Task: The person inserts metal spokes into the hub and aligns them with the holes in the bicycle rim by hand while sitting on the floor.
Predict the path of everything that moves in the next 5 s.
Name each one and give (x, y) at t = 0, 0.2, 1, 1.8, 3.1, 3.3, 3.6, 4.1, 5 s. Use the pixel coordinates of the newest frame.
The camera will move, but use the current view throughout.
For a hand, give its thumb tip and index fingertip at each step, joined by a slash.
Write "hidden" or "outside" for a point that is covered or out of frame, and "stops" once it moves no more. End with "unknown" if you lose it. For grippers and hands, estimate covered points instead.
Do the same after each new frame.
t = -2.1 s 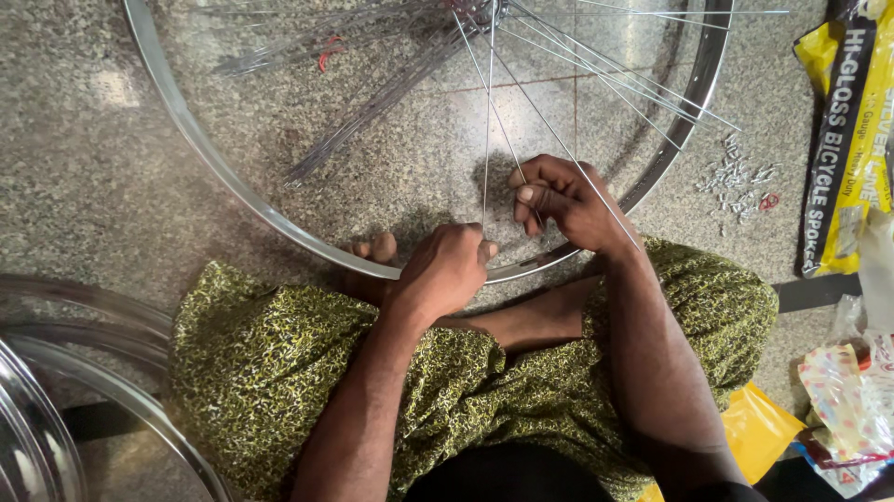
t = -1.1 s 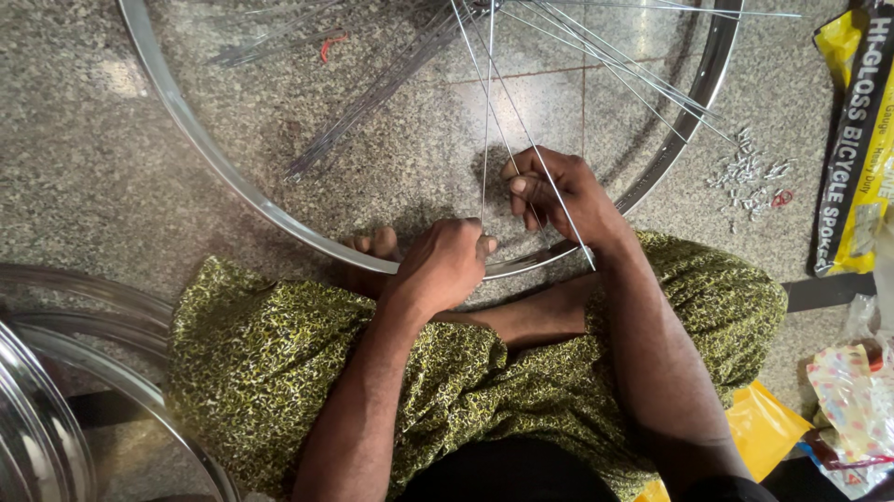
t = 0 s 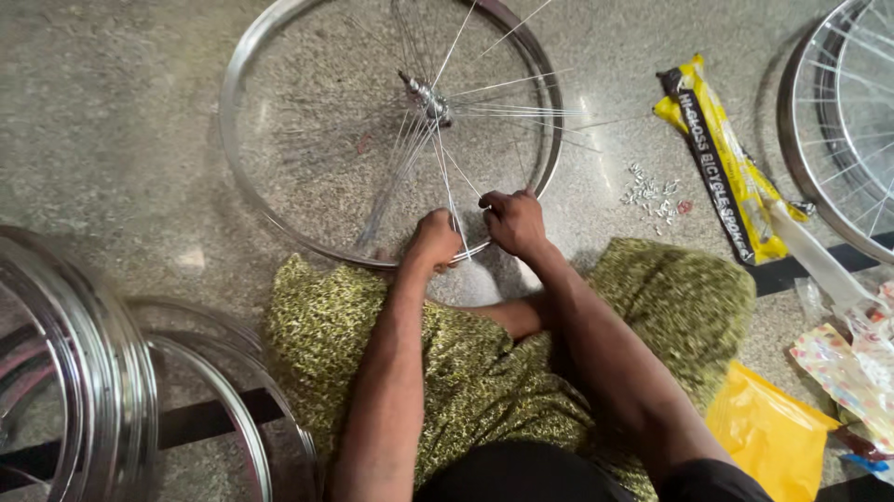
chrome bicycle rim: (391, 123) (388, 122) (401, 103) (387, 103) stops
metal wheel hub with spokes: (429, 103) (420, 105) (413, 96) (400, 94) (394, 97) stops
handful of small spoke nipples: hidden hidden hidden (609, 177) (475, 276) hidden hidden hidden hidden
right hand: (488, 212)/(485, 205) (487, 216)/(485, 208) (564, 147)/(546, 137) (604, 198)/(598, 176) (477, 258)/(468, 253) (474, 251)/(470, 248) (468, 255)/(470, 248) (467, 256)/(470, 250) (472, 248)/(465, 240)

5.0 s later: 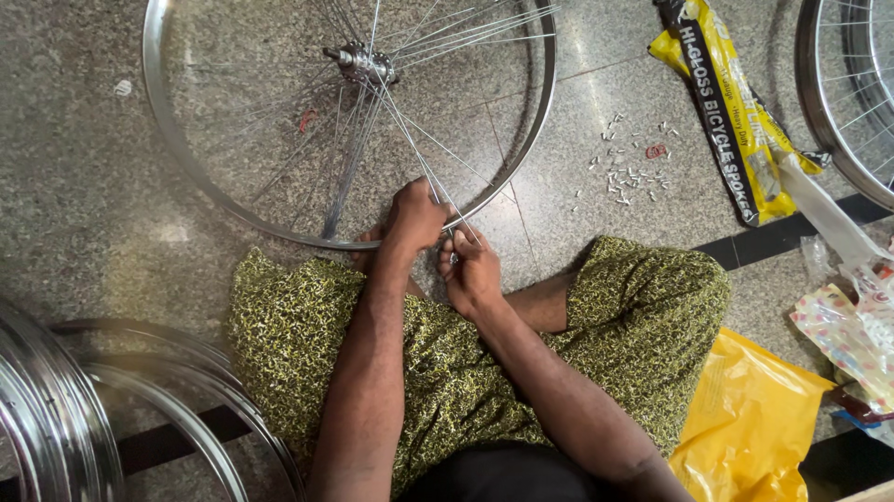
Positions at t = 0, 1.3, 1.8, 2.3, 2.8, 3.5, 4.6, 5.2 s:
chrome bicycle rim: (349, 63) (349, 60) (350, 60) (331, 54) (329, 68) (326, 71) (329, 71) (340, 68)
handful of small spoke nipples: hidden (457, 253) (458, 255) (452, 240) (491, 247) (480, 228) hidden hidden
left hand: (446, 208)/(438, 207) (447, 208)/(435, 210) (449, 207)/(435, 211) (403, 207)/(389, 188) (464, 202)/(454, 182) (462, 218)/(453, 193) (461, 218)/(453, 204) (465, 223)/(460, 196)
right hand: (461, 235)/(453, 226) (472, 227)/(452, 221) (471, 227)/(449, 221) (455, 238)/(455, 229) (487, 234)/(480, 235) (484, 227)/(485, 221) (495, 207)/(469, 205) (492, 213)/(478, 210)

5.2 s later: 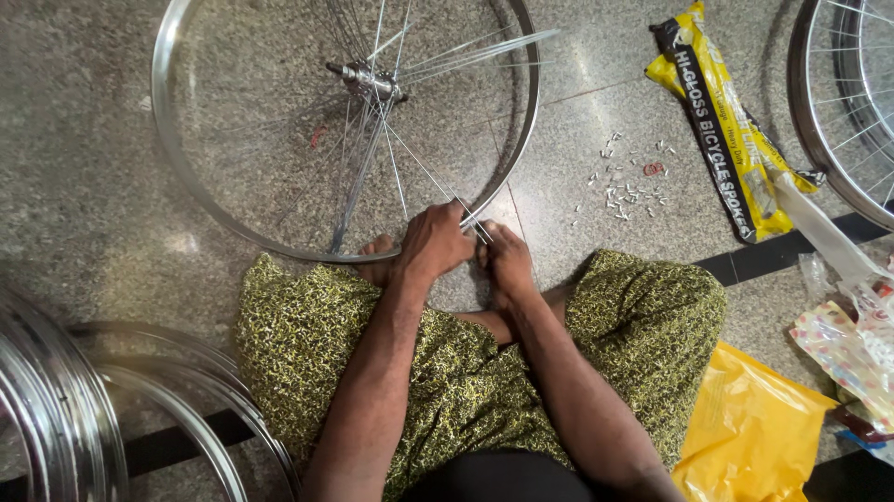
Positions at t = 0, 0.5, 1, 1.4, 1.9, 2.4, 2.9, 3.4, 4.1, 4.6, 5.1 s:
chrome bicycle rim: (345, 84) (374, 98) (398, 98) (374, 88) stops
metal wheel hub with spokes: (369, 82) (359, 86) (353, 108) (350, 110) (349, 118) (355, 118) (348, 117) (353, 114) (341, 107) (346, 120) (353, 118)
left hand: (466, 235)/(461, 209) (430, 268)/(426, 272) (414, 154)/(422, 155) (425, 163)/(431, 163) (447, 175)/(443, 175) (456, 205)/(439, 196) (464, 215)/(432, 199) (449, 207)/(429, 200) (446, 179)/(443, 169) (453, 211)/(433, 200) (443, 200)/(435, 202)
right hand: (491, 226)/(478, 223) (532, 225)/(527, 220) (522, 192)/(512, 194) (416, 121)/(419, 116) (336, 168)/(330, 158) (454, 90)/(465, 105) (441, 61)/(446, 58) (482, 97)/(486, 109) (453, 136)/(454, 143) (404, 61)/(399, 62) (412, 50)/(406, 56)

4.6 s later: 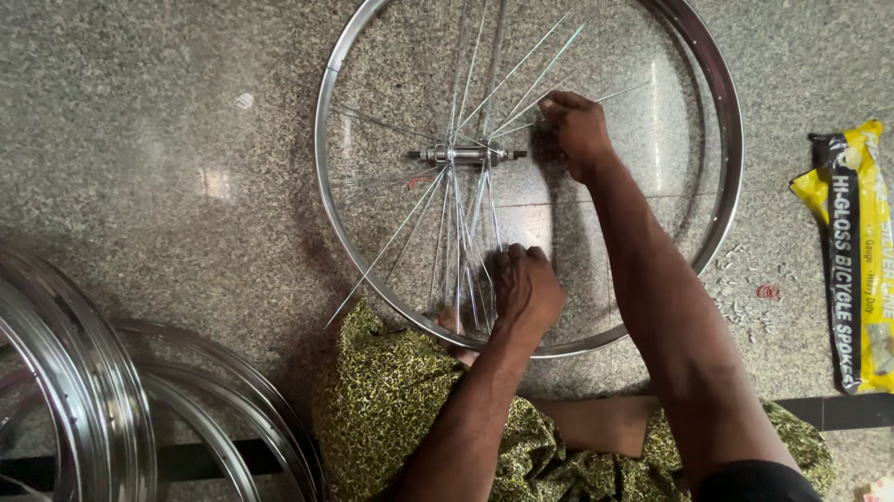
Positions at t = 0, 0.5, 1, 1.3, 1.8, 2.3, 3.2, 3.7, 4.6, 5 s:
metal wheel hub with spokes: (467, 156) (471, 152) (468, 151) (470, 155) (464, 159) (470, 156) (468, 146) (467, 163) (489, 140) (489, 135)
left hand: (551, 288)/(530, 266) (543, 272)/(532, 269) (552, 282)/(540, 278) (552, 286)/(536, 272) (547, 278)/(536, 278) (546, 274)/(533, 258) (472, 189)/(470, 195) (425, 149)/(422, 170) (455, 111)/(450, 113) (458, 107)/(452, 108)
right hand: (548, 101)/(541, 99) (556, 84)/(545, 87) (545, 93)/(559, 106) (539, 79)/(536, 75) (548, 108)/(551, 121) (556, 81)/(548, 85) (542, 200)/(539, 206) (489, 215)/(497, 205) (487, 219)/(477, 230) (488, 243)/(487, 270)

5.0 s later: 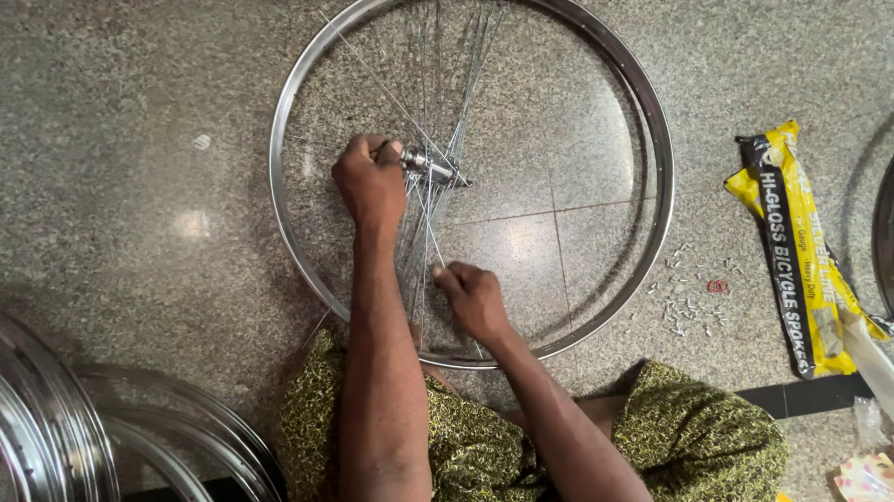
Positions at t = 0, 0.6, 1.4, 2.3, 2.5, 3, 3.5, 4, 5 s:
chrome bicycle rim: (471, 173) (465, 168) (475, 166) (485, 190) (488, 194) (485, 169) stops
left hand: (396, 144)/(391, 145) (394, 139)/(390, 140) (391, 134)/(386, 127) (414, 312)/(391, 328) (430, 274)/(418, 279) (376, 209)/(371, 194) (405, 160)/(404, 186) (409, 150)/(401, 155) (424, 152)/(418, 157)
right hand: (441, 266)/(445, 291) (466, 327)/(475, 339) (462, 324)/(474, 331) (473, 323)/(481, 325) (481, 316)/(483, 313) (462, 270)/(463, 263) (450, 264)/(444, 278) (506, 194)/(515, 185) (435, 163)/(435, 158)

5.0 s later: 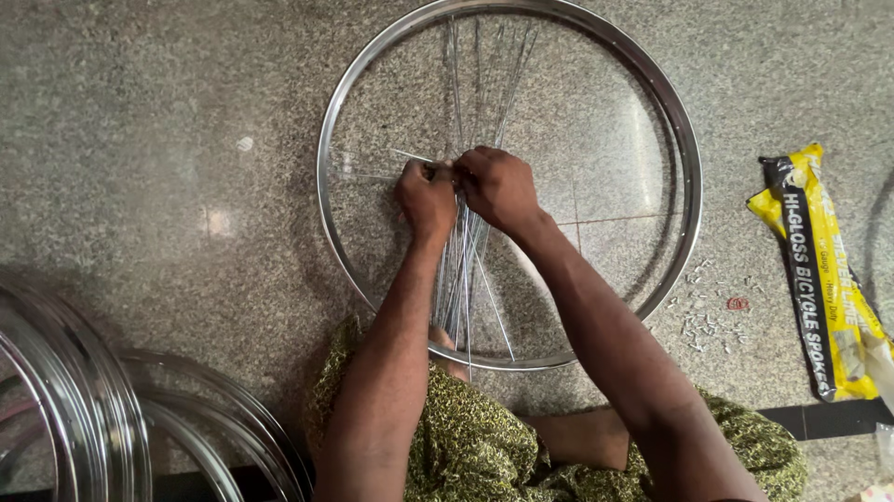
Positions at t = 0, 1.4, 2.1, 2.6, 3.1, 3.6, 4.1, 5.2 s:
chrome bicycle rim: (508, 183) (508, 183) (497, 172) (489, 170) (466, 167) (479, 177) stops
metal wheel hub with spokes: (461, 174) (461, 165) (458, 168) (484, 172) (513, 163) (494, 163) (501, 162) (503, 163)
left hand: (447, 161)/(441, 165) (437, 138)/(423, 154) (431, 137)/(421, 151) (466, 150)/(451, 158) (500, 142)/(480, 142) (503, 143)/(492, 140) (508, 141)/(491, 143) (512, 140)/(494, 148)
right hand: (458, 171)/(458, 166) (472, 303)/(484, 308) (454, 356)/(475, 354) (508, 344)/(525, 354) (498, 345)/(515, 359) (499, 323)/(501, 325) (519, 287)/(527, 277) (561, 300)/(570, 315)

